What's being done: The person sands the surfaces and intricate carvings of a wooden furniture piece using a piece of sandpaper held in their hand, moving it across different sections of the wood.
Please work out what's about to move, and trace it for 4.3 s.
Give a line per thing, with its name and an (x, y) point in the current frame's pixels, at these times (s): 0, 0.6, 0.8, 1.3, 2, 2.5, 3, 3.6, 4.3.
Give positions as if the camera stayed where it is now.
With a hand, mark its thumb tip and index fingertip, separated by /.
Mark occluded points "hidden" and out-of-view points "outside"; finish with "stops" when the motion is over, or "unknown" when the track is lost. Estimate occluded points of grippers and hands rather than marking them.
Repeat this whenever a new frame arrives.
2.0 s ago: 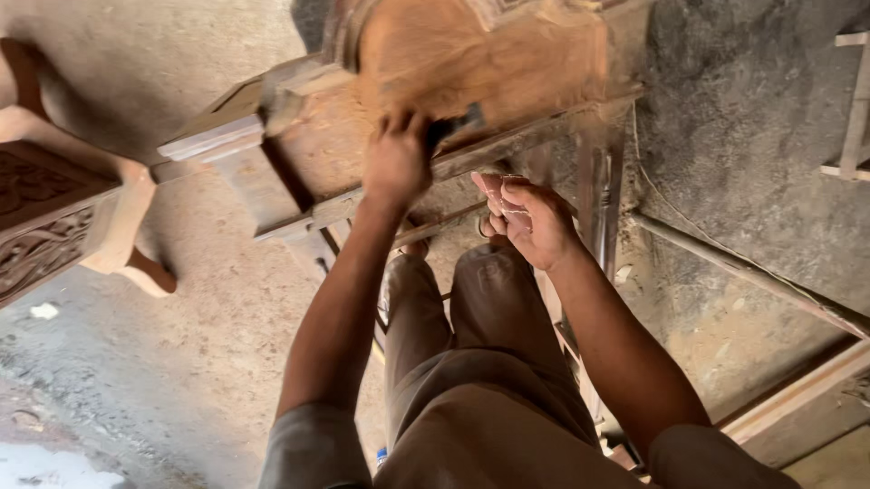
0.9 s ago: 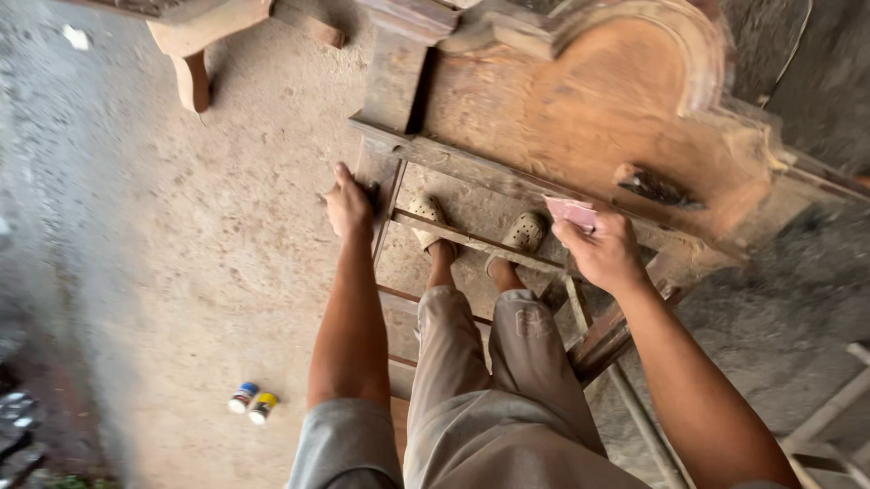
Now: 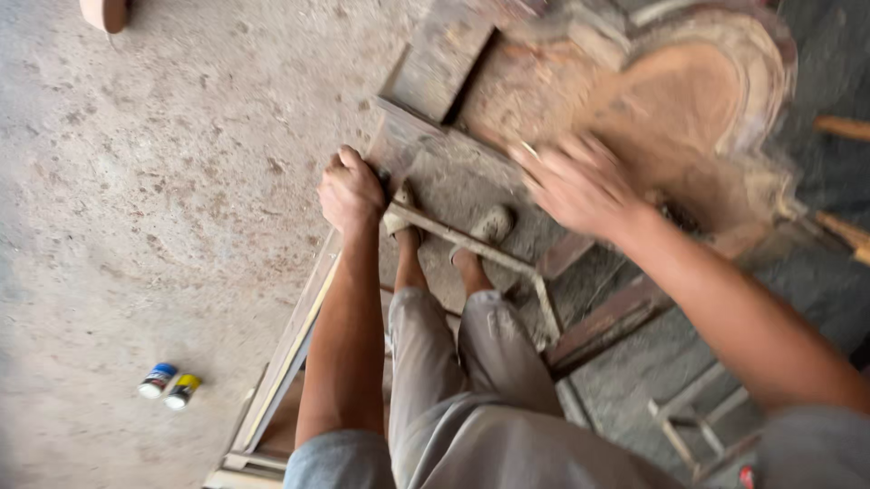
folded pink sandpaper: (527, 155) (468, 121) (575, 179) (564, 187) (492, 125) (524, 135) (538, 150) (513, 137) (540, 155)
left hand: (343, 146)/(350, 161) (345, 128)/(351, 140) (343, 141)/(349, 153) (345, 141)/(349, 154) (346, 141)/(354, 155) (346, 134)/(354, 147) (343, 138)/(363, 160) (350, 138)/(355, 150) (343, 138)/(349, 151)
right hand: (530, 183)/(518, 149) (471, 136)/(485, 124) (566, 187)/(554, 156) (554, 193)/(545, 165) (495, 148)/(503, 139) (525, 162)/(522, 140) (538, 176)/(530, 148) (511, 152)/(496, 127) (539, 174)/(530, 147)

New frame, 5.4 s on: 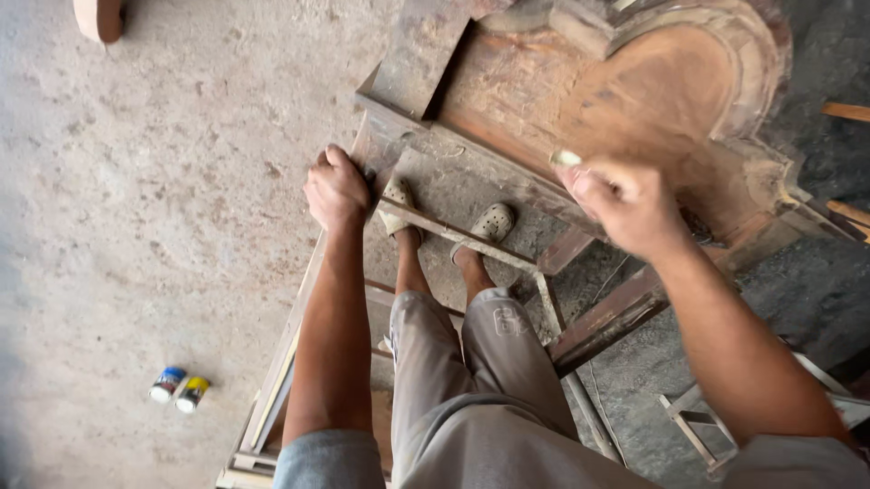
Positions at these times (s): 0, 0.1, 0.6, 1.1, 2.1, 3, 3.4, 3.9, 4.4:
folded pink sandpaper: (567, 164) (581, 175) (564, 162) hidden hidden (556, 174) (528, 132) (491, 134) hidden
slim dark metal chisel: (353, 175) (355, 173) (339, 173) (336, 172) (349, 171) stops
right hand: (583, 185)/(573, 177) (583, 173)/(570, 164) (561, 165)/(564, 159) (486, 140)/(474, 141) (470, 133)/(457, 139) (561, 170)/(559, 170) (525, 140)/(528, 149) (501, 127)/(500, 134) (483, 117)/(479, 129)

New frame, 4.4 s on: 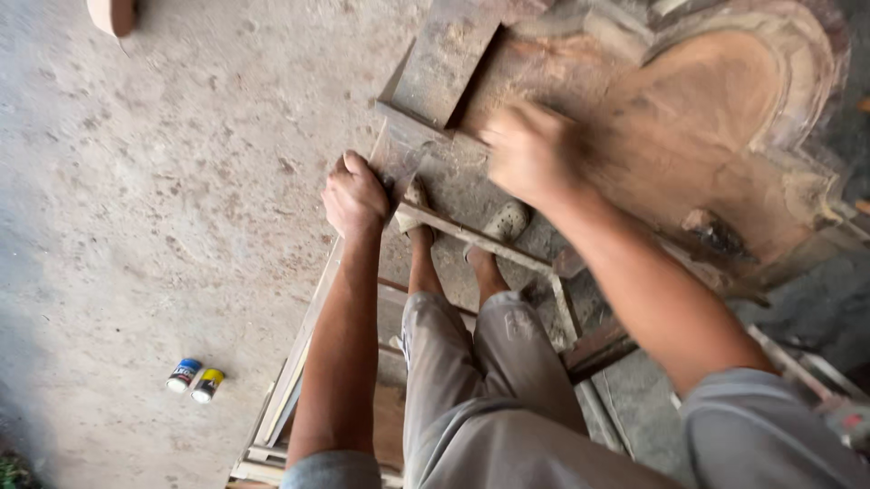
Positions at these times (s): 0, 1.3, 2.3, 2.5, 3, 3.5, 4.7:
folded pink sandpaper: hidden hidden hidden hidden (632, 241) (614, 290) (488, 296)
slim dark metal chisel: (368, 181) (350, 193) (366, 194) (365, 195) (368, 187) (383, 217) (368, 217)
left hand: (348, 152)/(358, 160) (347, 165)/(355, 180) (346, 161)/(358, 180) (342, 160)/(352, 170) (346, 162)/(352, 171) (396, 227)/(358, 198) (452, 308)/(442, 296)
right hand: (506, 127)/(502, 140) (626, 220)/(611, 210) (575, 183)/(575, 187) (492, 141)/(487, 150) (615, 229)/(622, 217) (585, 304)/(609, 276) (480, 317)/(457, 287)

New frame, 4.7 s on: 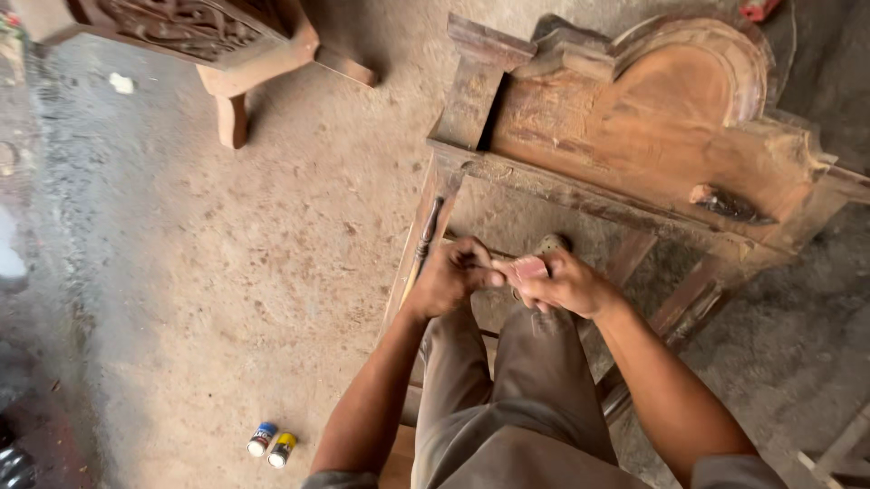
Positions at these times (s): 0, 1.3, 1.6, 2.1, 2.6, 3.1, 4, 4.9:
folded pink sandpaper: (526, 272) (498, 160) (502, 162) (504, 105) (502, 147) (508, 136) (514, 139) (566, 175)
left hand: (498, 282)/(490, 274) (446, 235)/(413, 196) (450, 243)/(410, 212) (448, 236)/(409, 201) (452, 253)/(413, 217) (449, 244)/(412, 216) (449, 238)/(409, 206) (450, 242)/(409, 209)
right hand: (522, 287)/(501, 270) (504, 170)/(513, 174) (515, 173)/(526, 182) (509, 116)/(535, 146) (496, 172)/(521, 190) (526, 157)/(540, 165) (547, 159)/(520, 137) (588, 184)/(544, 160)

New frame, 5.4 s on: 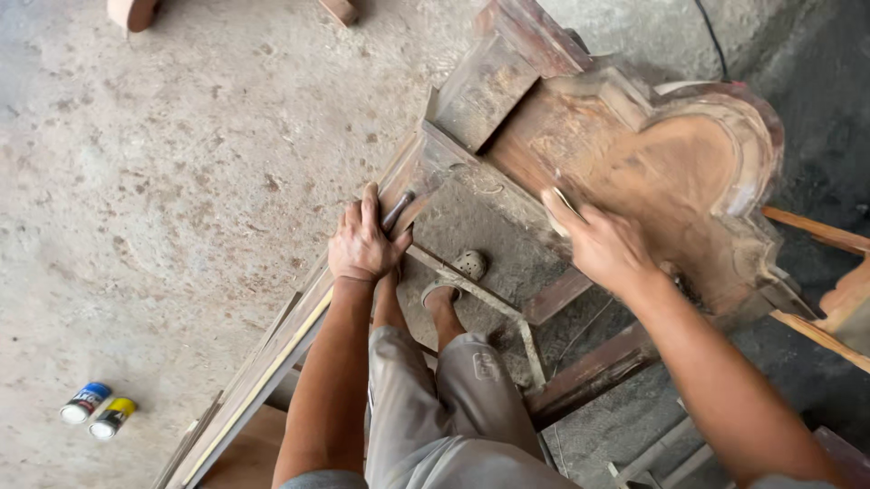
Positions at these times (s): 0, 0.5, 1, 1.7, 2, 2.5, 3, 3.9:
folded pink sandpaper: (560, 209) (513, 156) (504, 162) (501, 160) (567, 217) (521, 174) (487, 152) (491, 151)
right hand: (581, 223)/(541, 183) (530, 176)/(510, 155) (535, 176)/(503, 139) (526, 185)/(498, 151) (584, 227)/(545, 194) (540, 191)/(507, 159) (521, 163)/(491, 154) (536, 163)/(496, 145)

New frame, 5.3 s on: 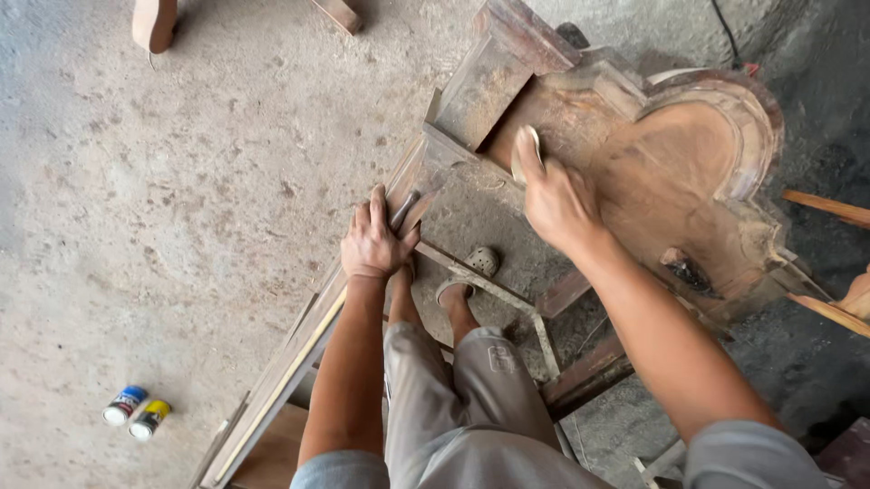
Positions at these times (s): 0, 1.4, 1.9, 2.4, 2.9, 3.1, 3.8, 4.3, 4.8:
folded pink sandpaper: (525, 153) (528, 121) (526, 128) (558, 185) (509, 119) (546, 178) (516, 156) (554, 201) (514, 137)
right hand: (531, 167)/(527, 115) (536, 135)/(538, 87) (545, 152)/(533, 108) (564, 192)/(552, 149) (534, 145)/(521, 108) (567, 195)/(541, 153) (548, 177)/(511, 143) (562, 198)/(534, 159) (544, 159)/(513, 124)

